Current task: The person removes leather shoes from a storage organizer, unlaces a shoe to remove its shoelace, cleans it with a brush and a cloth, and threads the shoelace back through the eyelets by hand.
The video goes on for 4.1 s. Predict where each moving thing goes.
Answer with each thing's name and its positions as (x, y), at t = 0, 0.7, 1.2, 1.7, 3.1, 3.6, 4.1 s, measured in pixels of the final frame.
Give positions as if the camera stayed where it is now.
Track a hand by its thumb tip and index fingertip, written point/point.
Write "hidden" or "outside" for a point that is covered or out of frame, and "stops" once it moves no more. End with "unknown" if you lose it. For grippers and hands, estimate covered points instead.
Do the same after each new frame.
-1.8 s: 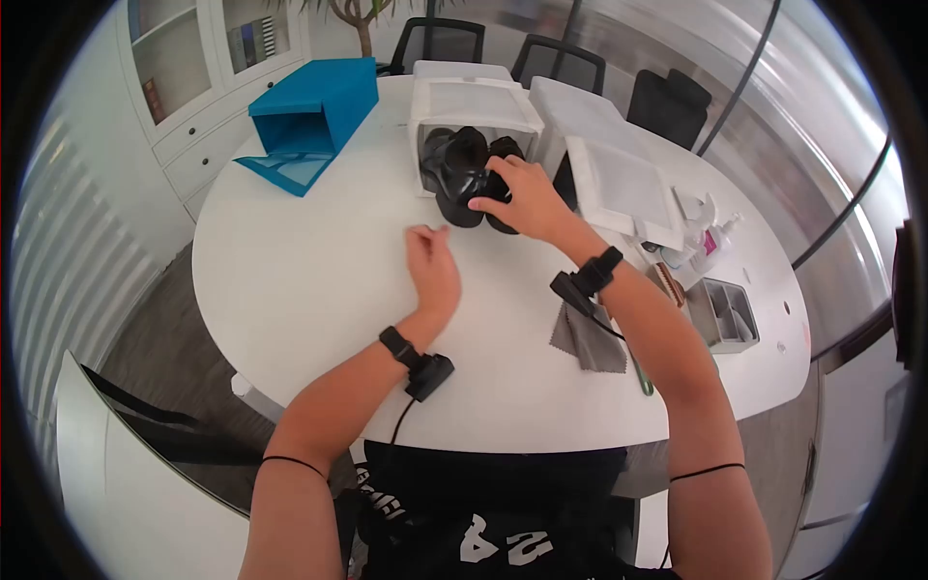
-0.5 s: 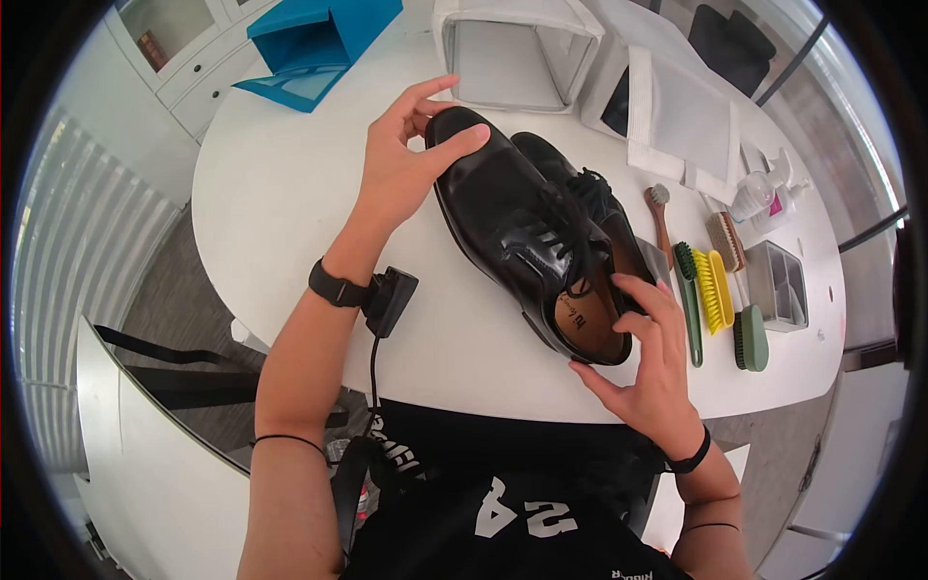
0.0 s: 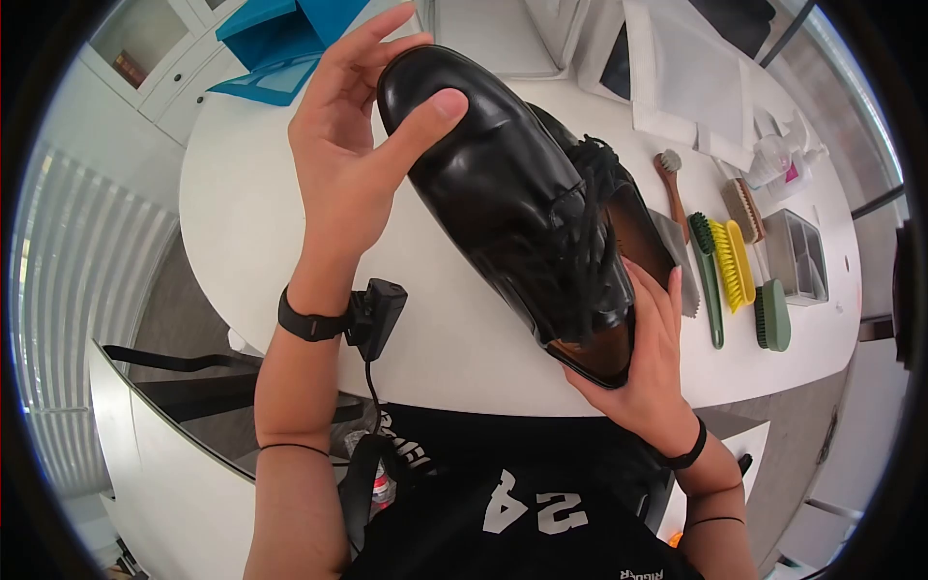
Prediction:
black leather shoe: (519, 217) (562, 240) (602, 258) (562, 294) (516, 489) (567, 355) (536, 320)
left hand: (439, 102)/(397, 18) (436, 83)/(426, 48) (365, 70)/(412, 62) (349, 84)/(444, 80) (321, 75)/(405, 62) (303, 68)/(378, 59) (468, 268)/(475, 241)
right hand: (574, 366)/(620, 260) (598, 364)/(646, 251) (664, 324)/(659, 260) (777, 315)/(746, 275) (736, 566)/(736, 509) (669, 441)/(665, 322) (642, 374)/(683, 307)

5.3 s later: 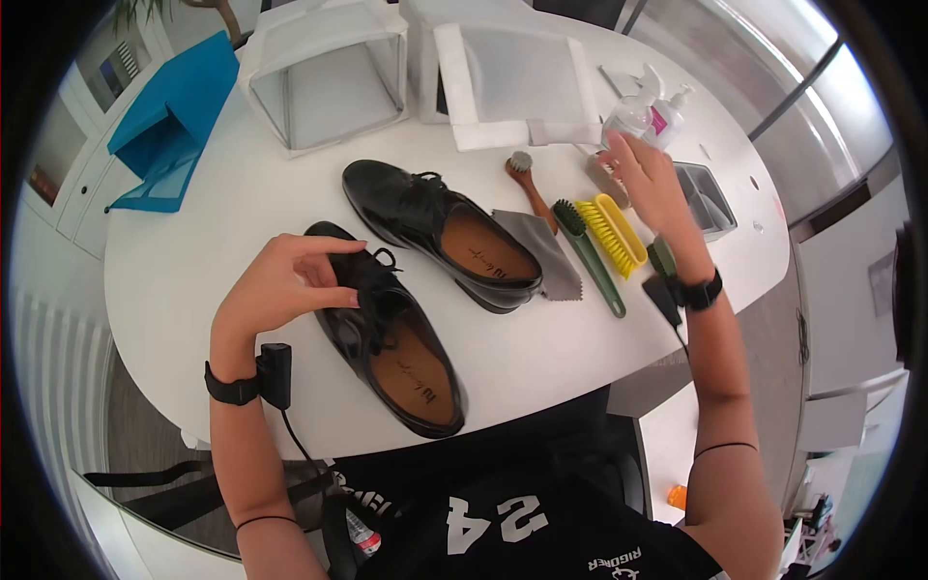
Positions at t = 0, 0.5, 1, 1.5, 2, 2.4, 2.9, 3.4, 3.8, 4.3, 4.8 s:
black leather shoe: (386, 331) (367, 322) (368, 323) (378, 329) (386, 335) (396, 324) stops
black leather shoe: (439, 232) (439, 232) (439, 232) (439, 232) (439, 232) (439, 232) (439, 232) (439, 232) (439, 232) (439, 232) (460, 239)
round black shoe polish jar: hidden hidden hidden (662, 244) (582, 341) (564, 312) (472, 246) (297, 180) (277, 221) (296, 208) (296, 208)
left hand: (341, 304)/(364, 253) (348, 268)/(355, 228) (350, 272)/(358, 229) (350, 268)/(359, 228) (346, 243)/(354, 225) (330, 214)/(334, 193) (459, 291)/(437, 214) (259, 190)/(283, 191) (250, 217)/(262, 232) (292, 195)/(283, 214) (439, 212)/(439, 167)
right hand: (613, 146)/(605, 147) (583, 130)/(582, 108) (596, 124)/(590, 92) (664, 275)/(658, 196) (586, 373)/(581, 294) (575, 354)/(560, 256) (491, 298)/(464, 172) (564, 145)/(603, 171) (547, 177)/(585, 195) (529, 206)/(546, 199) (546, 187)/(546, 190)

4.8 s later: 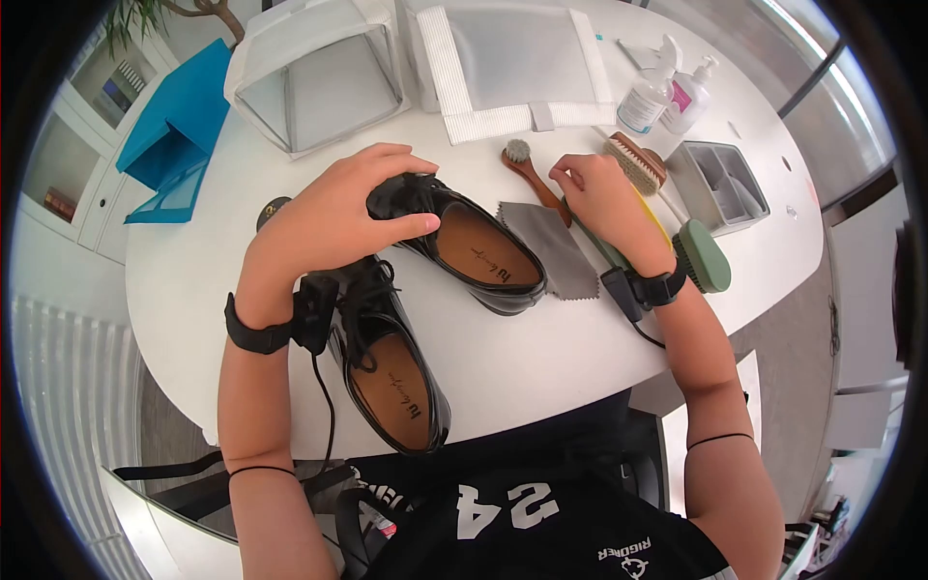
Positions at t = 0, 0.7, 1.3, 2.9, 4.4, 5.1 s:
black leather shoe: (458, 239) (468, 302) (472, 313) stops
black shoelace: (420, 193) (453, 285) (458, 281) (459, 280) (407, 270) (401, 277)
left hand: (428, 215)/(428, 164) (449, 314)/(474, 252) (430, 267)/(447, 256) (429, 254)/(425, 245) (300, 69)/(336, 104) (195, 57)/(242, 72)

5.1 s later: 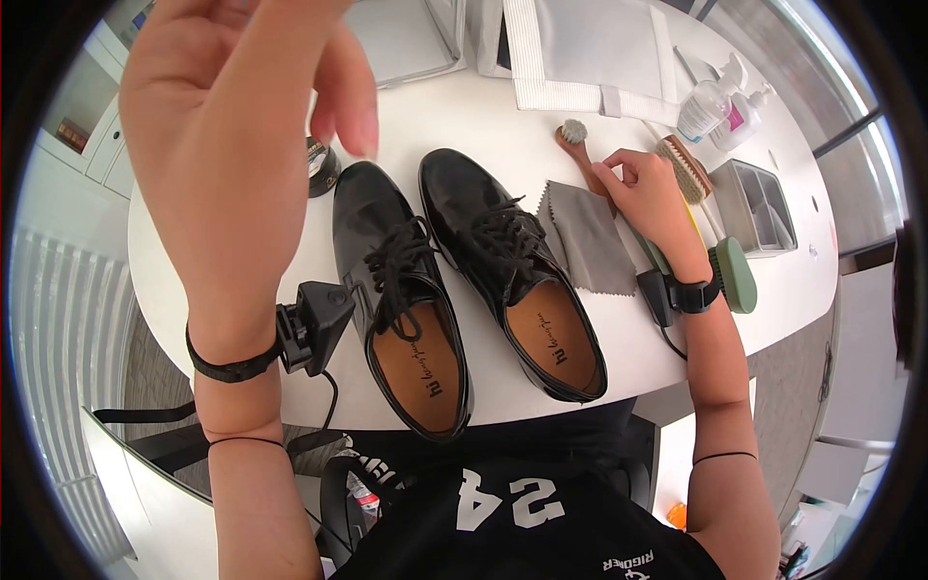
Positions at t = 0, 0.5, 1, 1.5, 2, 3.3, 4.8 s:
black shoelace: (503, 232) (503, 232) (524, 254) (527, 257) (521, 255) (539, 248) (515, 251)
left hand: outside (470, 74)/(472, 103) (509, 249)/(521, 231) (486, 270)/(487, 256) (480, 280)/(467, 262) (493, 259)/(484, 239) (479, 245)/(488, 230)
right hand: (597, 169)/(608, 173) (593, 167)/(594, 163) (555, 241)/(539, 232) (561, 243)/(543, 232) (567, 246)/(558, 228) (642, 43)/(647, 100) (554, 246)/(541, 233)

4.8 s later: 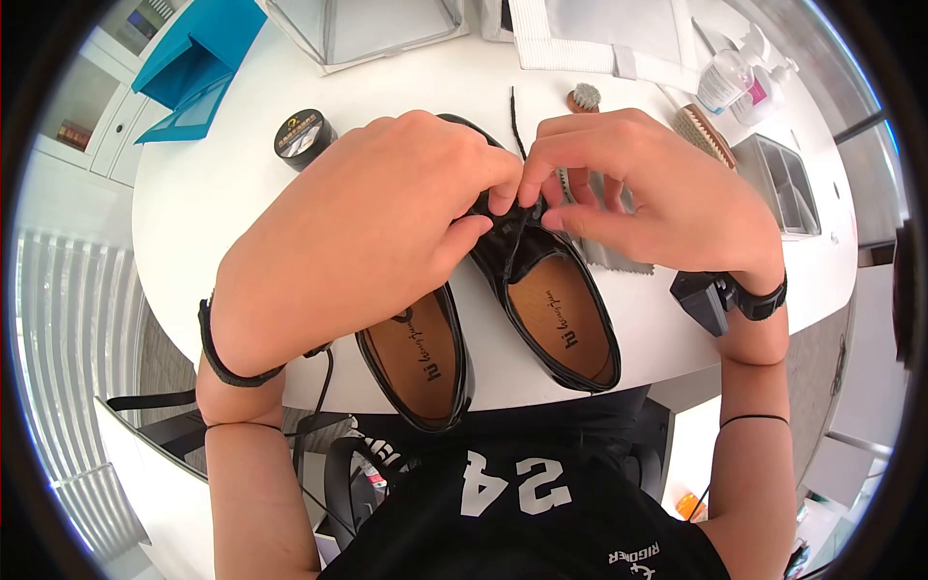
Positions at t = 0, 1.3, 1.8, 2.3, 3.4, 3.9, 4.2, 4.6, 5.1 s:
left hand: (475, 214)/(484, 198) (485, 213)/(479, 200) (495, 194)/(501, 176) (75, 364)/(70, 347) (182, 444)/(126, 420) unknown
right hand: (561, 216)/(547, 201) (568, 186)/(571, 180) (563, 173)/(571, 171) unknown

